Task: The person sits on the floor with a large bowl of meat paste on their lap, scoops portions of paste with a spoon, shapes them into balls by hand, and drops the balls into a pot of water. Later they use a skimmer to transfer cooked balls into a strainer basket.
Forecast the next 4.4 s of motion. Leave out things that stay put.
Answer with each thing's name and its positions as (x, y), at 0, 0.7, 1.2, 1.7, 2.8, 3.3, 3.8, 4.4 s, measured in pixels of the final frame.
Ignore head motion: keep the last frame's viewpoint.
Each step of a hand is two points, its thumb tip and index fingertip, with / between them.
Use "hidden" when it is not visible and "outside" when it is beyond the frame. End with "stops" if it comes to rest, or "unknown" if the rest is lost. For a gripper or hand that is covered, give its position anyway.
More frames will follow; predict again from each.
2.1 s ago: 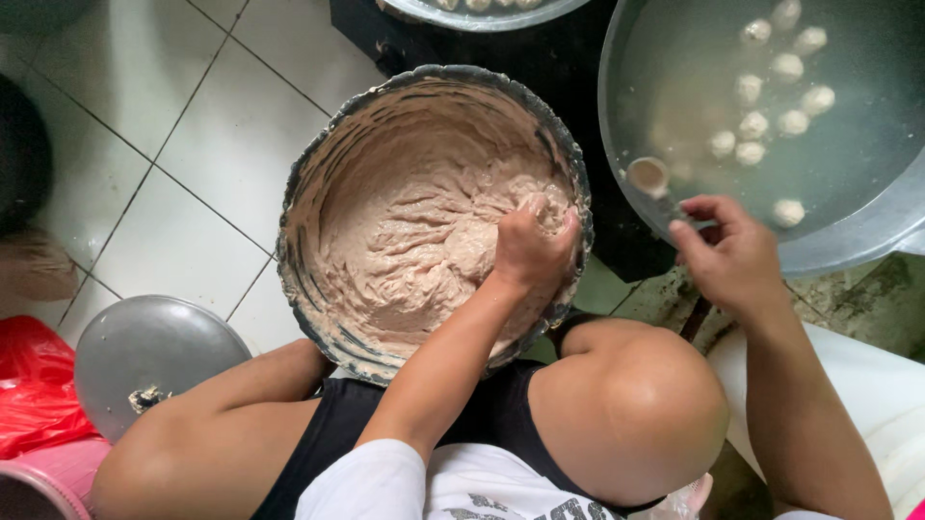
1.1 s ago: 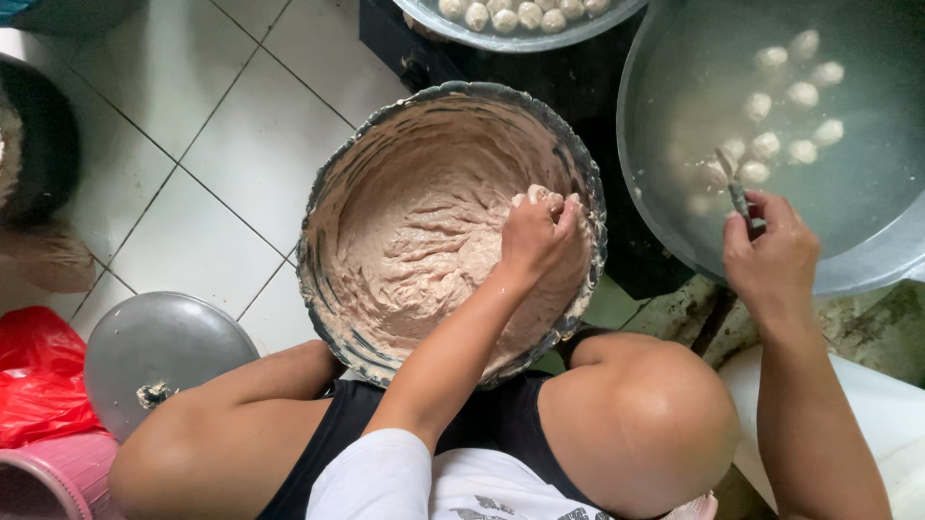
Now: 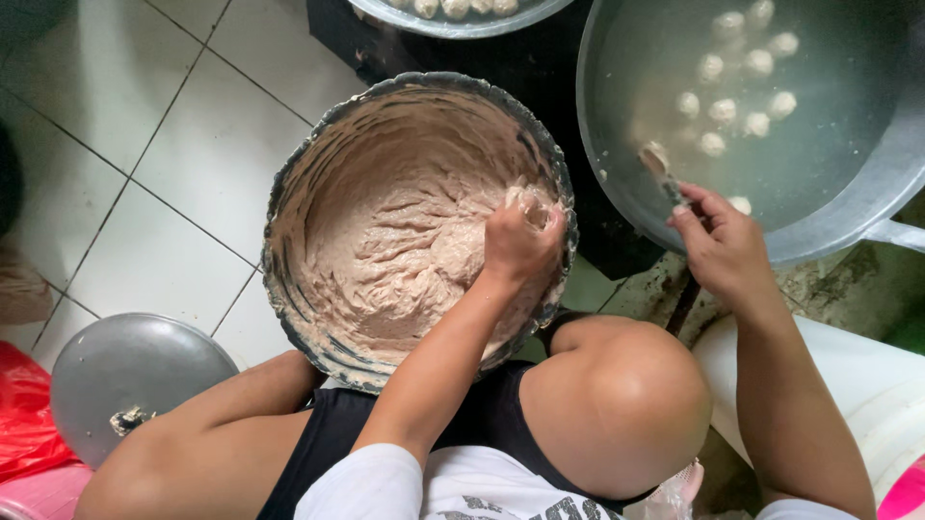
small metal scoop spoon: (666, 179) (637, 192) (573, 228) (629, 159) (608, 207) (588, 218) (629, 205) (575, 229)
left hand: (558, 208)/(540, 210) (561, 211)/(537, 218) (560, 214)/(548, 214) (521, 216)/(477, 202) (552, 205)/(533, 202) (567, 212)/(550, 211) (554, 214)/(534, 216) (572, 222)/(562, 213)
right hand: (679, 210)/(676, 185) (652, 221)/(648, 190) (603, 250)/(586, 231) (638, 188)/(630, 163) (626, 232)/(616, 213) (612, 248)/(604, 217) (645, 234)/(636, 203) (601, 249)/(584, 229)

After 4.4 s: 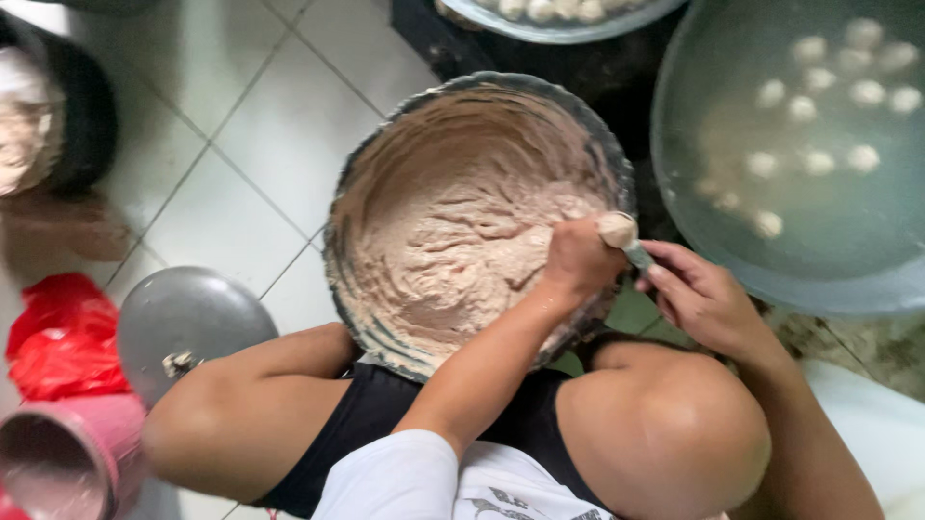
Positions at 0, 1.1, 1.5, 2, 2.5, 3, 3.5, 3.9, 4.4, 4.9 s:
small metal scoop spoon: (632, 247) (638, 240) (667, 230) (645, 236) (674, 223) (701, 213) (646, 233) (717, 172) (654, 231) (707, 229)
left hand: (630, 239)/(620, 229) (623, 230)/(604, 222) (612, 223)/(590, 222) (618, 228)/(600, 223) (610, 228)/(583, 225) (622, 224)/(602, 227) (602, 231)/(571, 224) (588, 238)/(555, 223) (625, 223)/(603, 223) (613, 228)/(590, 225)
right hand: (658, 271)/(642, 248) (659, 271)/(651, 242) (683, 258)/(674, 231) (669, 266)/(660, 235) (686, 253)/(680, 222) (711, 244)/(711, 221) (669, 254)/(652, 233) (724, 202)/(738, 174) (677, 258)/(672, 240) (718, 257)/(718, 234)

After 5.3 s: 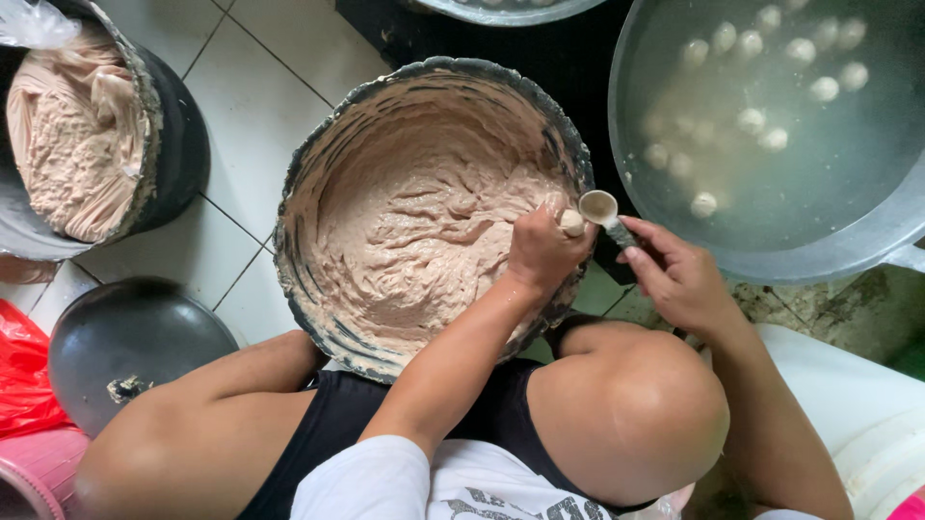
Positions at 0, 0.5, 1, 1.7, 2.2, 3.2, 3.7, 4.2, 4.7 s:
small metal scoop spoon: (611, 224) (666, 212) (602, 230) (698, 197) (597, 235) (695, 183) (592, 243) (684, 195) (593, 240)
left hand: (591, 215)/(572, 215) (575, 219)/(554, 218) (589, 221)/(571, 219) (578, 211)/(561, 209) (584, 230)/(564, 213) (575, 207)/(553, 210) (582, 229)/(571, 215) (574, 213)/(557, 215) (583, 225)/(570, 214)
right hand: (634, 254)/(628, 221) (674, 243)/(677, 202) (626, 261)/(616, 228) (697, 225)/(703, 191) (621, 254)/(602, 229) (697, 216)/(702, 195) (615, 265)/(602, 235) (683, 225)/(693, 191) (616, 261)/(599, 234)

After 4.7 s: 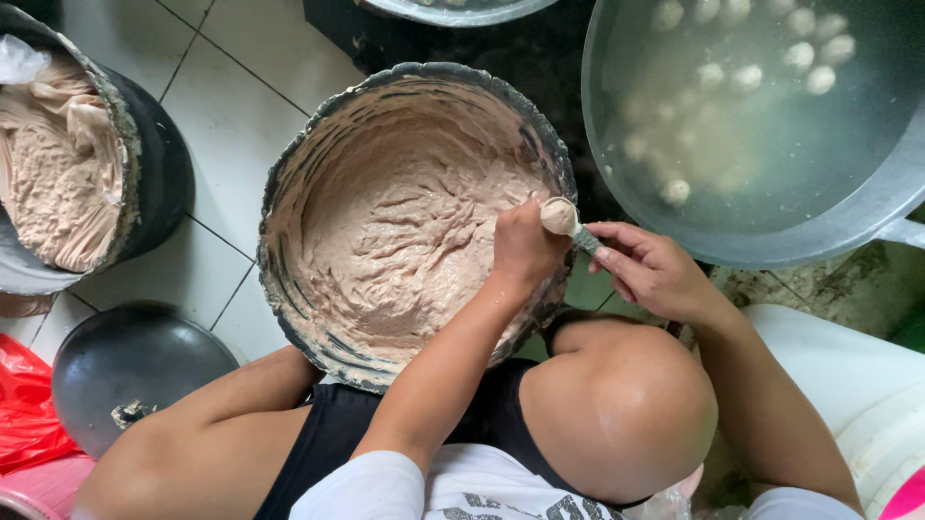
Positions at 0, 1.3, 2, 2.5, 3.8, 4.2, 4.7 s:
small metal scoop spoon: (578, 234) (674, 185) (661, 204) (563, 241) (572, 235) (689, 188) (572, 244)
left hand: (569, 219)/(554, 209) (447, 159)/(422, 156) (552, 184)/(540, 192) (556, 229)/(550, 224) (559, 218)/(546, 212) (556, 216)/(541, 213) (560, 228)/(548, 223)
right hand: (603, 254)/(584, 227) (680, 215)/(681, 184) (667, 239)/(670, 209) (585, 265)/(575, 235) (596, 257)/(585, 235) (684, 220)/(693, 182) (589, 269)/(578, 232)

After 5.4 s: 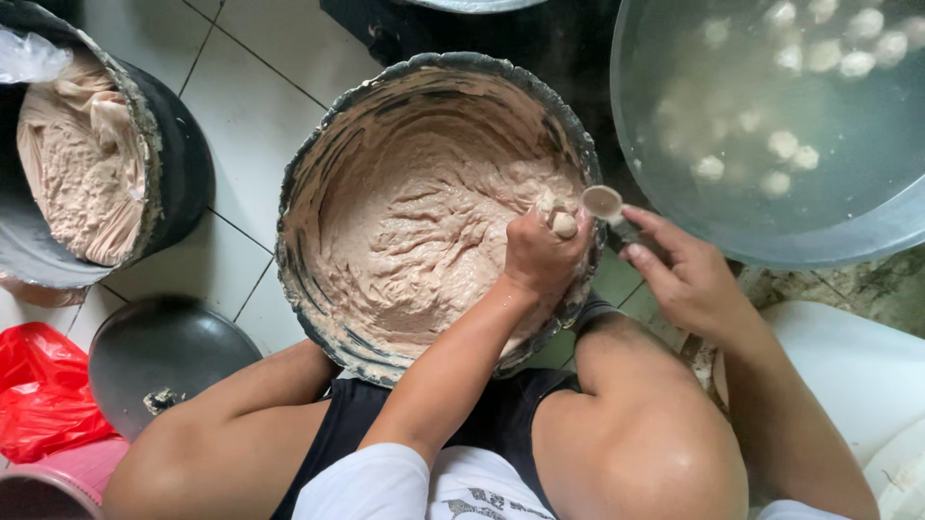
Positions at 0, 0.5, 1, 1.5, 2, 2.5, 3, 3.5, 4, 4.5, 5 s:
small metal scoop spoon: (617, 224) (589, 244) (704, 181) (616, 219) (647, 186) (605, 221) (675, 163) (596, 231) (680, 144) (622, 207) (643, 201)
left hand: (585, 217)/(569, 217) (560, 234)/(539, 220) (520, 209)/(489, 195) (593, 210)/(574, 201) (576, 201)/(544, 202) (586, 208)/(571, 207) (577, 207)/(554, 200) (587, 216)/(575, 214) (570, 217)/(563, 200) (585, 204)/(573, 201) (577, 210)/(556, 206)
right hand: (638, 250)/(629, 209) (607, 268)/(592, 231) (707, 203)/(718, 164) (641, 250)/(633, 215) (658, 221)/(657, 180) (630, 256)/(625, 216) (680, 198)/(688, 153) (621, 259)/(611, 223) (684, 170)/(691, 132) (646, 234)/(646, 211) (660, 232)/(655, 207)

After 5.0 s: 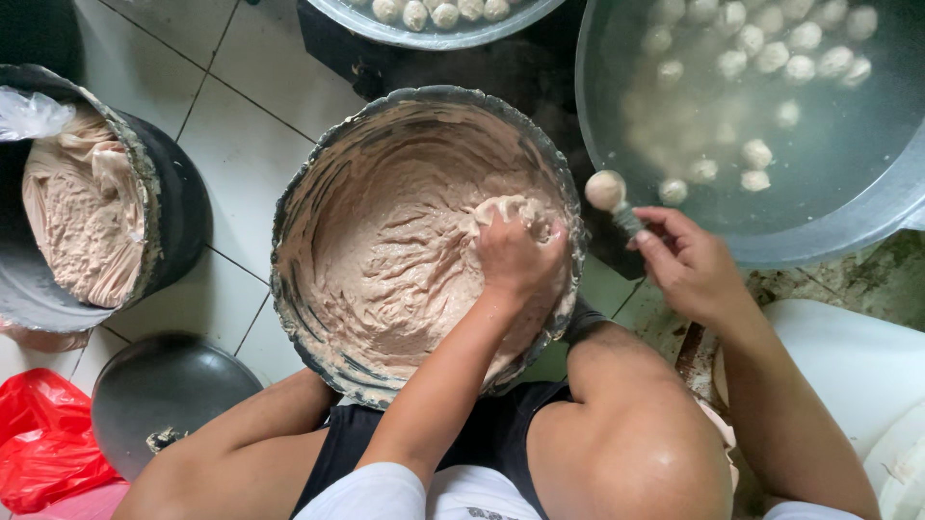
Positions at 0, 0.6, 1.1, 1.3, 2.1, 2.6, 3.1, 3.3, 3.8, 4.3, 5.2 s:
small metal scoop spoon: (622, 212) (583, 244) (645, 191) (678, 161) (577, 250) (679, 158) (585, 244) (589, 246) (640, 207) (613, 241) (595, 244)
left hand: (560, 225)/(540, 222) (569, 233)/(561, 233) (558, 233)/(542, 226) (558, 232)/(545, 219) (546, 232)/(517, 223) (548, 231)/(518, 221) (574, 232)/(559, 229) (569, 235)/(548, 225) (568, 224)/(554, 226) (564, 227)/(541, 219) (571, 238)/(558, 234)
right hand: (641, 240)/(634, 217) (610, 268)/(605, 243) (658, 220)/(653, 199) (687, 185)/(696, 164) (602, 263)/(587, 246) (685, 179)/(695, 157) (611, 266)/(605, 239) (613, 265)/(600, 242) (655, 231)/(652, 189) (632, 265)/(621, 227) (614, 272)/(604, 234)

